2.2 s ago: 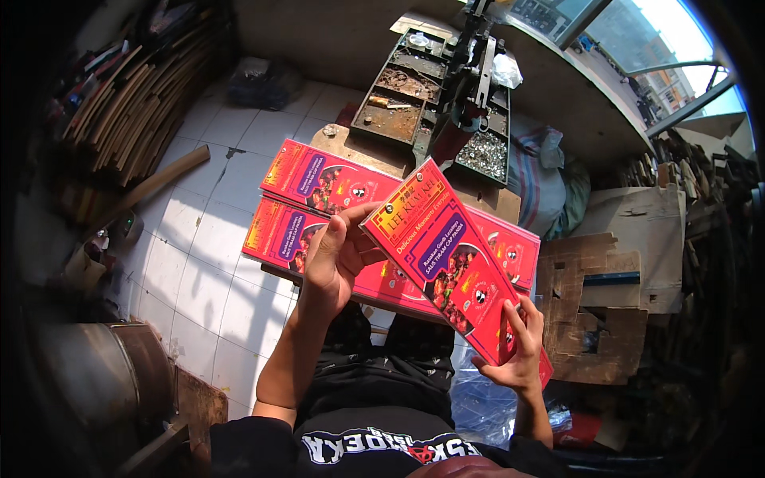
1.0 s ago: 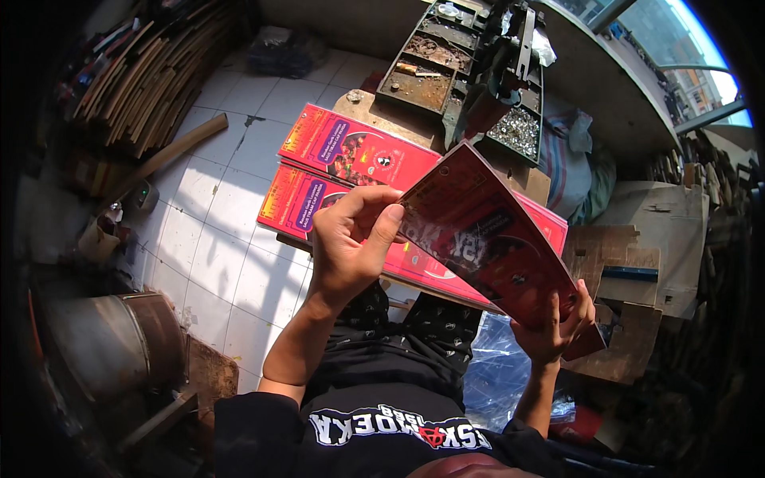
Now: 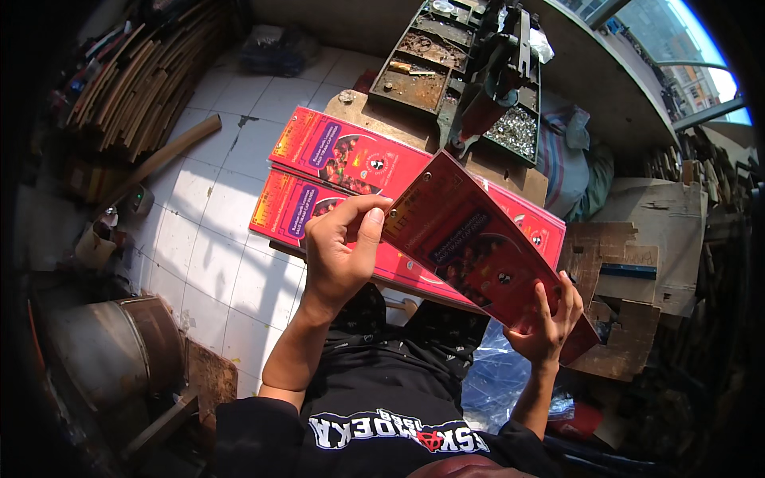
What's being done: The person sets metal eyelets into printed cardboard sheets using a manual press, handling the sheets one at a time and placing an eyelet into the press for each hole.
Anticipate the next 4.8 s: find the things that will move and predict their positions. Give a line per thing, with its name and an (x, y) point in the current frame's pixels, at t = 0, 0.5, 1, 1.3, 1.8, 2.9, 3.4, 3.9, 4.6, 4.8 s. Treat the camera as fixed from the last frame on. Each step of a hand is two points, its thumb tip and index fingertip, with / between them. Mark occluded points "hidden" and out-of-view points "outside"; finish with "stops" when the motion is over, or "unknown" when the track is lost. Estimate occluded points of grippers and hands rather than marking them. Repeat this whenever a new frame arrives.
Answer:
red printed cardboard sheet: (483, 253) (444, 225) (421, 189) (422, 186) (425, 185) (432, 193) stops
left hand: (377, 214)/(379, 202) (363, 270)/(361, 259) (383, 297)/(384, 287) (516, 467)/(535, 464) outside (310, 181)/(269, 138) (336, 186)/(310, 141) (388, 205)/(373, 169) stops
right hand: (511, 317)/(540, 281) (472, 278)/(481, 225) (441, 233)/(450, 190) (442, 231)/(448, 192) (451, 240)/(448, 202) (515, 260)/(562, 230) (492, 264)/(541, 235) (502, 262)/(525, 245) (516, 187)/(527, 170) (504, 141)/(516, 128)

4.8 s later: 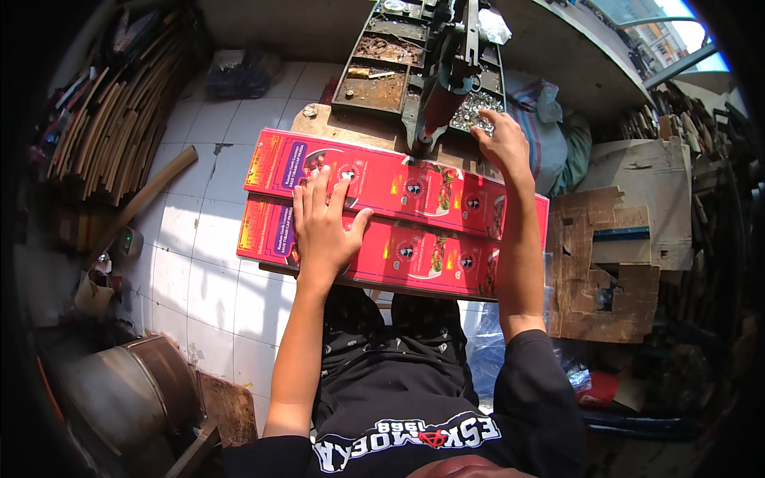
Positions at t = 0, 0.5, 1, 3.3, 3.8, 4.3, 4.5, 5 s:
small metal eyelet: hidden hidden hidden (482, 105) (484, 106) (460, 113) (447, 128) (430, 140)
right hand: (474, 128)/(484, 113) (467, 111)/(472, 106) (452, 103)/(459, 104) (484, 104)/(485, 105) (485, 104)/(485, 105) (461, 114)/(454, 111) (451, 128)/(445, 125) (433, 140)/(426, 137)

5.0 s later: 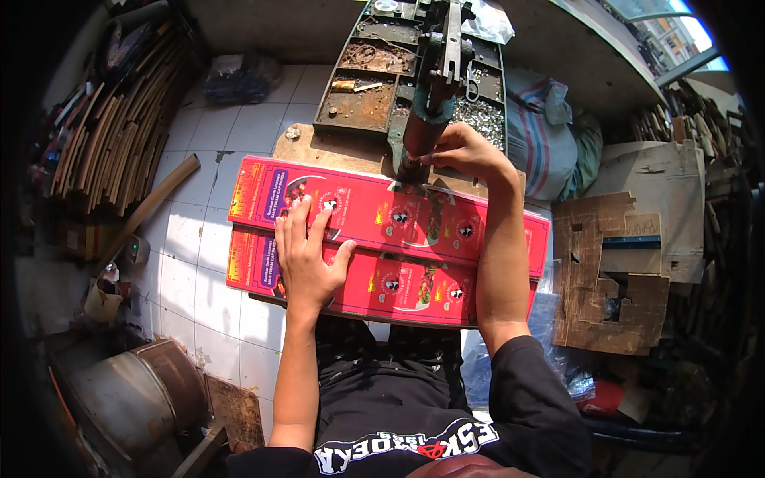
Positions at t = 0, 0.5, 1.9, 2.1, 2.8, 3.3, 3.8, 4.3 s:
red printed cardboard sheet: (386, 283) (386, 283) (380, 279) (382, 278) (385, 283) (399, 309) (407, 331) (381, 342)
left hand: (348, 245)/(327, 209) (348, 244)/(327, 209) (232, 268)/(226, 260) (231, 267)/(226, 259) (232, 270)/(226, 263) (240, 294)/(234, 267) (242, 356)/(218, 247) (296, 303)/(283, 237)
right hand: (422, 159)/(415, 155) (419, 164)/(412, 155) (538, 298)/(546, 288) (540, 300)/(544, 291) (532, 303)/(551, 292) (565, 312)/(578, 299) (607, 339)/(613, 312) (506, 365)/(503, 336)

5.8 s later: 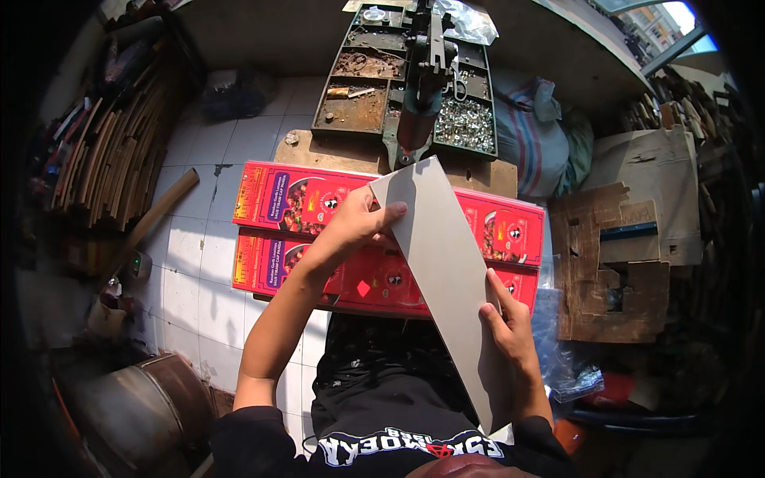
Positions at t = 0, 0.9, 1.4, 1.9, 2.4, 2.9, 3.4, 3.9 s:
red printed cardboard sheet: (449, 272) (439, 260) (440, 256) (442, 256) (441, 257) (444, 260) (443, 262) (441, 277)
left hand: (408, 204)/(408, 196) (391, 198)/(388, 185) (392, 197)/(388, 184) (395, 196)/(392, 181) (390, 193)/(390, 179) (390, 191)/(392, 182) (387, 192)/(389, 182) (380, 236)/(382, 216)
right hand: (482, 306)/(492, 269) (480, 297)/(487, 266) (483, 294)/(490, 265) (484, 292)/(492, 262) (483, 291)/(489, 262) (481, 289)/(485, 256) (479, 290)/(484, 256) (485, 326)/(495, 289)

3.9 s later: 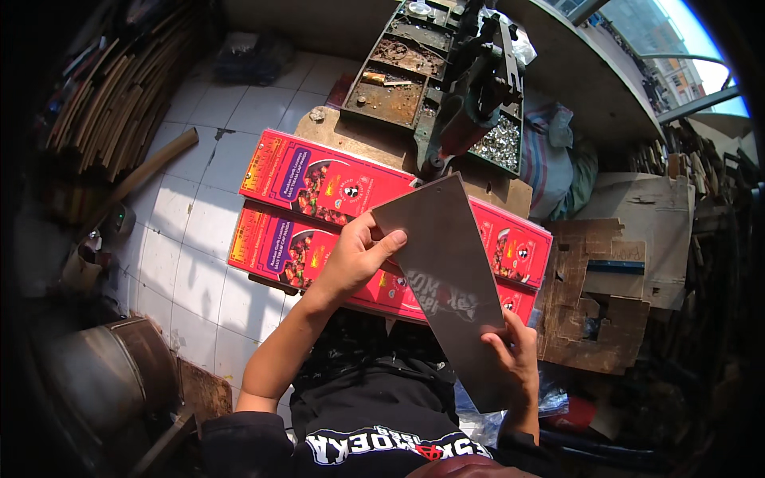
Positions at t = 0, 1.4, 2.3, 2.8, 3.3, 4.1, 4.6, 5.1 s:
red printed cardboard sheet: (452, 284) (456, 280) (458, 271) (459, 270) (461, 270) (461, 273) (465, 275) (464, 282)
left hand: (403, 234)/(405, 213) (416, 183)/(417, 170) (411, 170)/(413, 159) (411, 170)/(412, 159) (413, 170)/(413, 160) (412, 171)/(415, 161) (416, 170)/(417, 165) (425, 188)/(439, 183)
right hand: (482, 337)/(498, 303) (481, 313)/(492, 277) (483, 300)/(491, 264) (485, 300)/(493, 264) (486, 298)/(491, 263) (486, 295)/(489, 263) (492, 292)/(496, 259) (496, 314)/(501, 281)

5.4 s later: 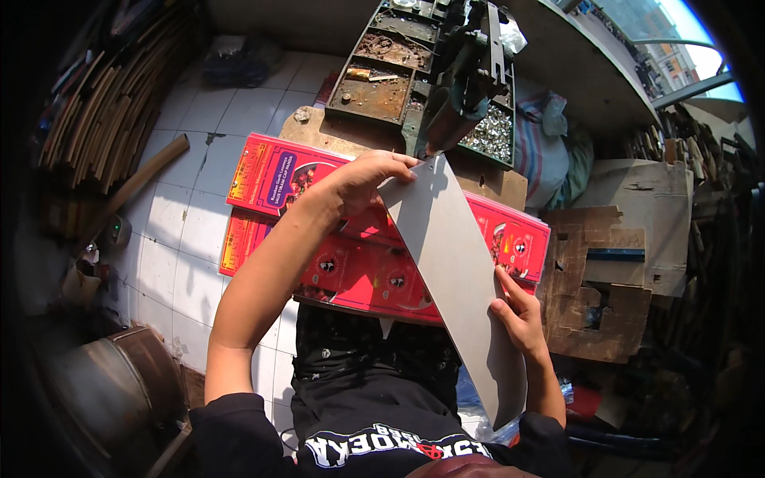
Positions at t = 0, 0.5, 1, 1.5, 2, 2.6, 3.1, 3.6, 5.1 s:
red printed cardboard sheet: (457, 272) (460, 267) (460, 267) (459, 264) (457, 261) (453, 285) (519, 317) (498, 330) (430, 290)
left hand: (413, 178)/(430, 175) (410, 168)/(422, 163) (408, 167)/(415, 157) (399, 168)/(401, 159) (399, 172)/(402, 164) (399, 204)/(404, 190) (421, 282)/(426, 278) (401, 323)/(404, 307) (362, 242)/(365, 225)
right hand: (493, 304)/(498, 269) (493, 294)/(497, 260) (491, 291)/(494, 257) (492, 292)/(494, 259) (491, 297)/(495, 263) (487, 323)/(497, 290) (553, 350)/(549, 352) (536, 359)/(537, 358) (485, 137)/(488, 140)

